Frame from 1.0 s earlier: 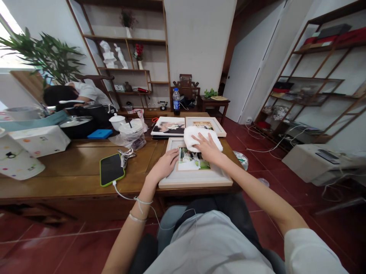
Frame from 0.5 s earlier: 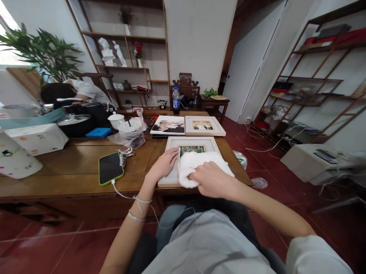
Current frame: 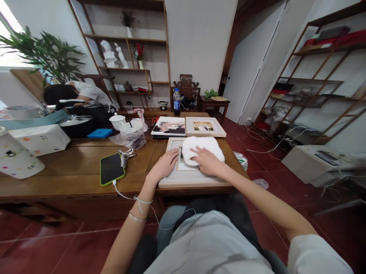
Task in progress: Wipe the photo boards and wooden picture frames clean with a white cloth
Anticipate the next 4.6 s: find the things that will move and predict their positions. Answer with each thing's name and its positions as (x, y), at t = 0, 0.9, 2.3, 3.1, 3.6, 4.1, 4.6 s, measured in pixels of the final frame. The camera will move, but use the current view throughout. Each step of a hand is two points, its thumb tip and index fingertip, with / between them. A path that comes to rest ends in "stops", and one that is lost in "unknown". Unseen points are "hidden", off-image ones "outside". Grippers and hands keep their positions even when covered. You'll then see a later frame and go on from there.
fluffy white cloth: (202, 151) (199, 177) (196, 172) (186, 142) (220, 147) (192, 158) (207, 179)
left hand: (179, 157)/(182, 152) (178, 157)/(182, 151) (176, 157)/(182, 150) (176, 157)/(182, 153) (176, 156)/(181, 151) (177, 151)/(178, 146) (180, 157)/(183, 151)
right hand: (202, 164)/(190, 159) (194, 195)/(187, 194) (196, 187)/(183, 185) (187, 151)/(178, 152) (212, 155)/(209, 156) (186, 171)/(178, 167) (210, 198)/(200, 200)

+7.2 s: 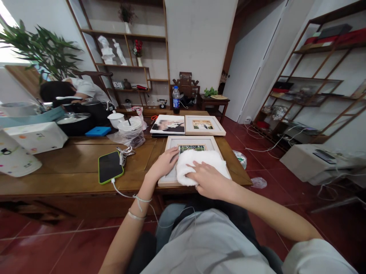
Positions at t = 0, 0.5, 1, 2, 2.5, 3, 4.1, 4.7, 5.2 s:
fluffy white cloth: (201, 166) (203, 140) (201, 173) (203, 168) (203, 147) (199, 162) (185, 140) (191, 165) (203, 161)
left hand: (179, 156)/(182, 151) (179, 157)/(182, 151) (180, 157)/(182, 151) (177, 156)/(181, 152) (177, 156)/(181, 151) (177, 156)/(182, 151) (176, 156)/(182, 152) (176, 149)/(179, 146) (178, 155)/(181, 150)
right hand: (199, 182)/(187, 177) (200, 152)/(190, 147) (204, 189)/(188, 185) (201, 182)/(187, 179) (201, 158)/(189, 151) (198, 174)/(189, 174) (188, 148)/(178, 148) (192, 181)/(179, 180) (223, 169)/(211, 173)

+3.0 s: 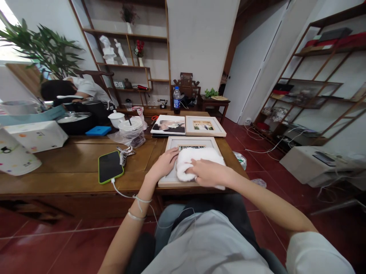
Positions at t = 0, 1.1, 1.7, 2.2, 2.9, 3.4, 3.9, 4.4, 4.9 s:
fluffy white cloth: (200, 163) (185, 140) (191, 166) (204, 162) (200, 154) (204, 153) (219, 151) (244, 141) (223, 171)
wooden frame with green garden photo: (193, 158) (193, 158) (193, 158) (193, 158) (193, 158) (194, 160) (194, 158) (193, 153) (206, 132)
left hand: (178, 156)/(182, 152) (177, 156)/(182, 152) (176, 150)/(180, 147) (178, 155)/(182, 151) (194, 163)/(185, 144) (188, 162)/(183, 150) (174, 156)/(166, 147) (169, 147)/(167, 145) unknown
right hand: (198, 175)/(189, 175) (188, 149)/(179, 148) (192, 182)/(179, 181) (223, 171)/(212, 174) (202, 169)/(190, 161) (209, 166)/(193, 159) (231, 165)/(218, 159) (250, 159)/(246, 151) (231, 192)/(219, 190)

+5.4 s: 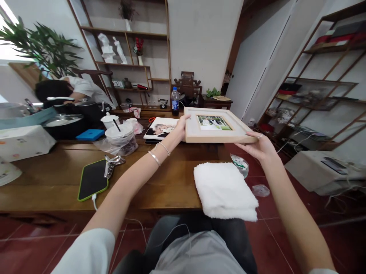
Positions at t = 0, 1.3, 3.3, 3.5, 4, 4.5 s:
wooden frame with green garden photo: (214, 123) (247, 111) (201, 129) stops
wooden frame with golden wedding photo: hidden (207, 117) (176, 167) stops
left hand: (192, 113)/(196, 115) (197, 124)/(197, 121) (148, 194)/(148, 181) (149, 193)/(149, 180) (149, 192)/(149, 181) (148, 189)/(149, 178)
right hand: (246, 132)/(243, 127) (277, 130)/(276, 123) (219, 135)/(221, 135) (219, 133)/(221, 136) (226, 133)/(226, 130) (229, 222)/(222, 200)

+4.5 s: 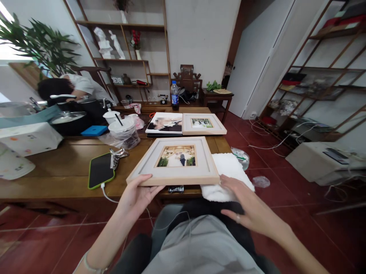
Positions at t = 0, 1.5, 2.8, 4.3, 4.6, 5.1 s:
fluffy white cloth: (230, 175) (217, 156) (209, 142) (208, 154) (208, 167) (210, 141)
wooden frame with golden wedding photo: (177, 156) (186, 168) (183, 168) stops
left hand: (152, 177)/(152, 168) (166, 170)/(163, 160) (172, 162)/(174, 154) stops
right hand: (227, 205)/(221, 185) (220, 170)/(207, 160) (208, 151)/(199, 144) (205, 168)/(195, 160) (207, 182)/(193, 172) (206, 152)/(198, 144)

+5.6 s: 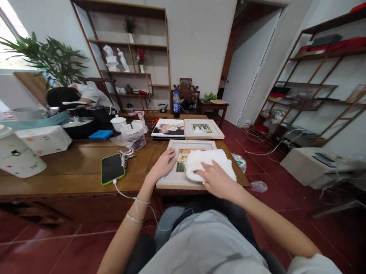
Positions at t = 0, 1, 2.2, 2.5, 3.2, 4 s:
fluffy white cloth: (209, 165) (203, 173) (195, 174) (196, 157) (190, 171) (194, 150)
right hand: (205, 180)/(194, 172) (204, 187)/(187, 184) (194, 188)/(185, 187) (199, 171)/(184, 166) (188, 185)/(182, 185) (188, 162)/(182, 158)

